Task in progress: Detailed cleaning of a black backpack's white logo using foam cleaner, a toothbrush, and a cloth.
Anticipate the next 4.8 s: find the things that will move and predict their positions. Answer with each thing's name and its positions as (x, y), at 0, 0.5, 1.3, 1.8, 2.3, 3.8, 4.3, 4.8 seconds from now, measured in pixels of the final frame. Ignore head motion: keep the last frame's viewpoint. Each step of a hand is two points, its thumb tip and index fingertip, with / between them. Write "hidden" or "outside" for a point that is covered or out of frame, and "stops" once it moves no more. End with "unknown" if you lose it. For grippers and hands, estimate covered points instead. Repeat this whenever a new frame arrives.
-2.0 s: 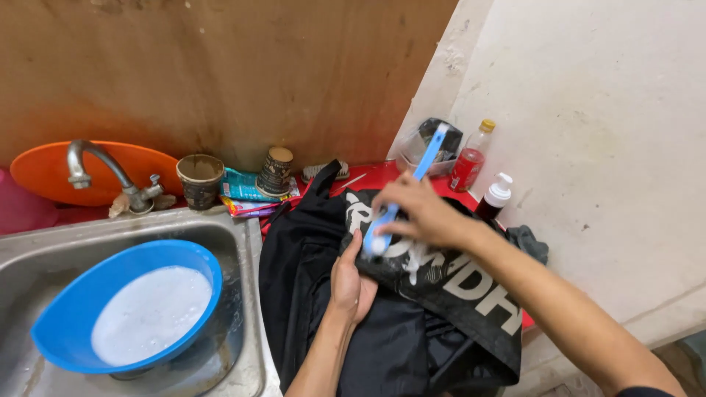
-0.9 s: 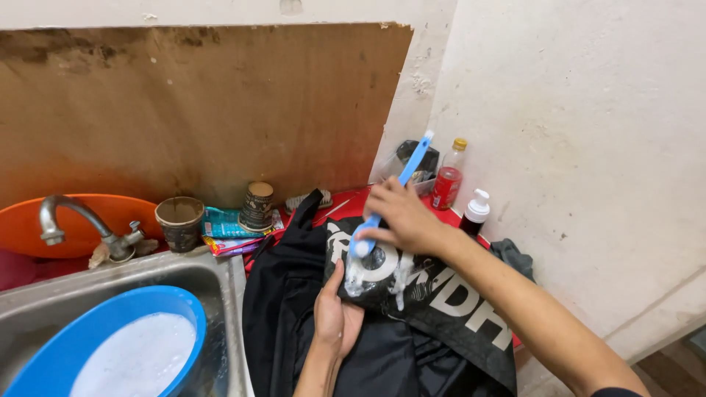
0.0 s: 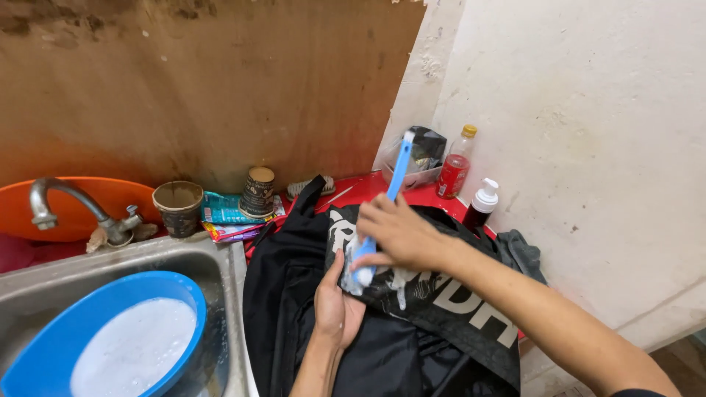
black backpack with white logo: (375, 309) (377, 308) (373, 318) (375, 322) (373, 322) (364, 331) (372, 328) (352, 336)
blue long-handled brush: (386, 207) (404, 219) (448, 190) (429, 183) (413, 188) (181, 347) stops
gray cloth: (520, 254) (520, 254) (520, 254) (520, 254) (520, 254) (515, 262) (361, 249) (431, 278)
left hand: (342, 250)/(361, 236) (330, 249)/(356, 231) (335, 249)/(366, 232) (339, 255)/(369, 239) (340, 249)/(370, 242) (331, 245)/(352, 235) (343, 248)/(368, 239) (316, 243)/(353, 230)
right hand: (355, 271)/(368, 239) (367, 283)/(384, 247) (386, 228)/(414, 209) (371, 224)/(397, 202) (363, 230)/(386, 208) (518, 279)/(525, 266) (371, 250)/(356, 219) (468, 281)/(454, 239)

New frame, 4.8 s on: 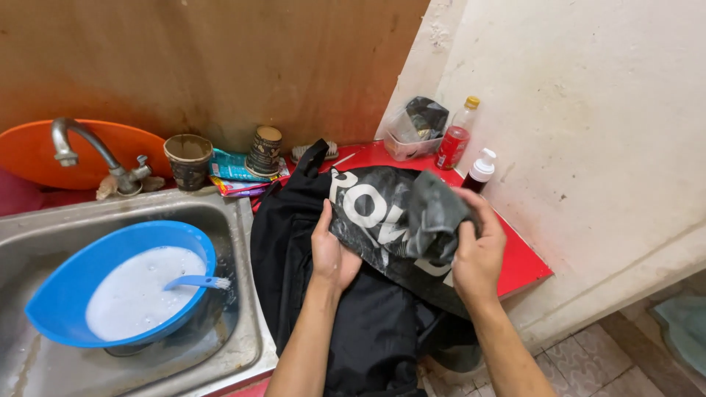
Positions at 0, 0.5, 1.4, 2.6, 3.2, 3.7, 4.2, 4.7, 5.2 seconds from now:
black backpack with white logo: (359, 276) (367, 278) (372, 276) (380, 274) (377, 277) (385, 275) (378, 267) (379, 268) (374, 272)
gray cloth: (436, 218) (387, 261) (367, 233) (529, 240) stops
left hand: (327, 192)/(361, 182) (330, 199)/(359, 190) (337, 202)/(364, 198) (402, 232)/(381, 203) (360, 228)/(352, 212) (365, 212)/(368, 193) (377, 253)/(359, 237) (341, 242)/(336, 245) (341, 235)/(339, 225)
right hand: (466, 227)/(456, 188) (414, 260)/(388, 236) (386, 249)/(363, 235) (505, 296)/(507, 294) (475, 320)/(480, 319) (415, 260)/(412, 251) (475, 231)/(468, 236) (444, 274)/(428, 258) (454, 274)/(439, 273)

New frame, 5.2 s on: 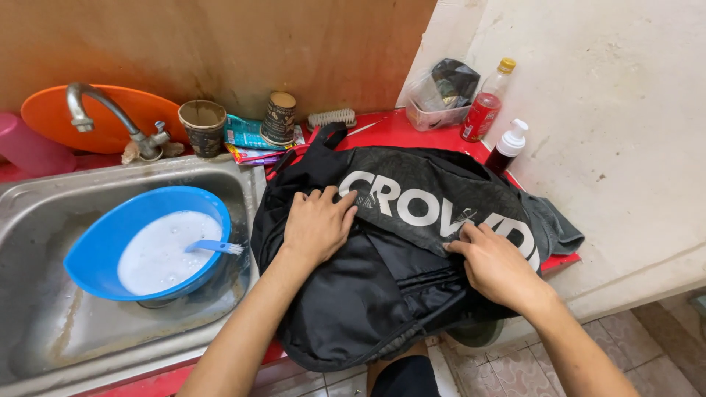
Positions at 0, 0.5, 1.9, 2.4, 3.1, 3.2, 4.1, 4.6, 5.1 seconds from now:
black backpack with white logo: (386, 248) (392, 242) (392, 247) (389, 245) (417, 228) (418, 229) (391, 241) (390, 248) (392, 247)
blue long-handled brush: (212, 246) (212, 246) (212, 246) (212, 246) (192, 236) (194, 235) (258, 149) (429, 234) (407, 197)
foam cleaner pump bottle: (506, 147) (515, 142) (533, 158) (520, 149) (510, 156) stops
left hand: (355, 208)/(353, 197) (363, 223)/(376, 217) (364, 225)/(374, 220) (365, 226)/(375, 221) (363, 222)/(372, 215) (365, 219)/(375, 214) (355, 225)/(362, 219) (377, 220)/(378, 187) (379, 221)/(373, 182)
right hand: (471, 257)/(454, 255) (497, 146)/(533, 121) (511, 155)/(555, 124) (501, 144)/(548, 109) (208, 227)/(205, 227) (208, 231)/(214, 230) (280, 154)/(275, 146) (440, 248)/(434, 234) (397, 198)/(391, 194)

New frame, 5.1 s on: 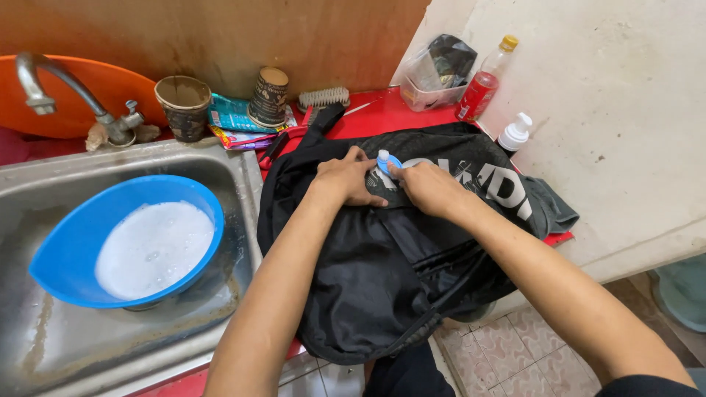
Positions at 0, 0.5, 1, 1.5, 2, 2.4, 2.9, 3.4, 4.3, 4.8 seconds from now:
blue long-handled brush: (414, 180) (421, 207) (418, 181) (413, 178) (416, 183) (411, 178) (420, 190) (433, 163) (437, 163) (447, 154)
left hand: (384, 206)/(374, 164) (385, 208)/(374, 166) (385, 208)/(375, 163) (387, 210)/(374, 163) (386, 207)/(373, 160) (387, 208)/(371, 160) (385, 209)/(367, 159) (385, 209)/(361, 151) (384, 206)/(361, 143) (383, 207)/(359, 140)
right hand: (404, 181)/(395, 177) (418, 214)/(410, 207) (409, 180)/(408, 181) (402, 179)/(399, 177) (407, 185)/(403, 182) (400, 182)/(397, 184) (417, 196)/(409, 194) (405, 172)/(384, 168) (415, 173)/(393, 168) (418, 162)/(399, 158)

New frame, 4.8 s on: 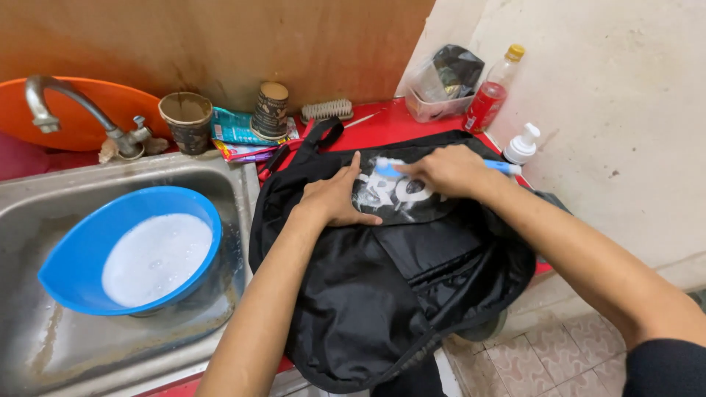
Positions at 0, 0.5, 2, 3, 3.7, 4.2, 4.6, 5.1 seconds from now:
blue long-handled brush: (447, 168) (447, 177) (203, 239) stops
gray cloth: (552, 203) (552, 203) (552, 203) (367, 192) (423, 171) (385, 148) (442, 158) (433, 187)
left hand: (377, 222)/(356, 154) (377, 223)/(356, 155) (367, 208)/(352, 166) (374, 223)/(340, 150) (377, 231)/(343, 155) (378, 231)/(344, 157) (376, 232)/(364, 175) (358, 238)/(360, 223)
right hand: (415, 176)/(397, 171) (413, 184)/(397, 179) (279, 241)/(260, 217) (365, 186)/(359, 178) (416, 164)/(412, 157) (389, 149)/(387, 141) (451, 165)/(449, 160) (446, 198)/(443, 189)

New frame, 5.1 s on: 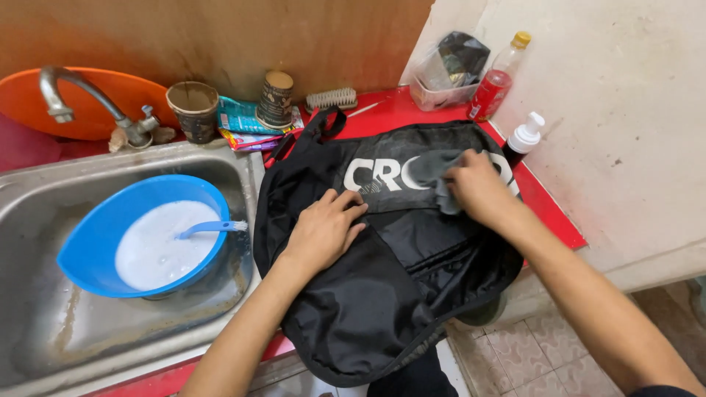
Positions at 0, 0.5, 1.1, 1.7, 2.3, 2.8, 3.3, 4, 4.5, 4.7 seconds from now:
black backpack with white logo: (384, 243) (386, 243) (386, 244) (400, 240) (408, 232) (393, 248) stops
blue long-handled brush: (212, 227) (212, 227) (212, 227) (212, 227) (201, 200) (412, 180) (392, 192) (397, 189) (410, 174) (424, 148)
gray cloth: (436, 176) (541, 196) (553, 197) stops
left hand: (361, 227)/(364, 212) (363, 226)/(367, 208) (349, 199)/(340, 178) (354, 205)/(345, 182) (355, 196)/(346, 180) (352, 204)/(338, 177) stops
right hand: (449, 187)/(446, 179) (547, 190)/(545, 183) (477, 213)/(469, 208) (332, 202)/(324, 193) (211, 194)/(211, 192) (419, 188)/(403, 164) (380, 196)/(370, 192) (383, 192)/(370, 188) (401, 183)/(394, 180) (408, 146)/(402, 131)

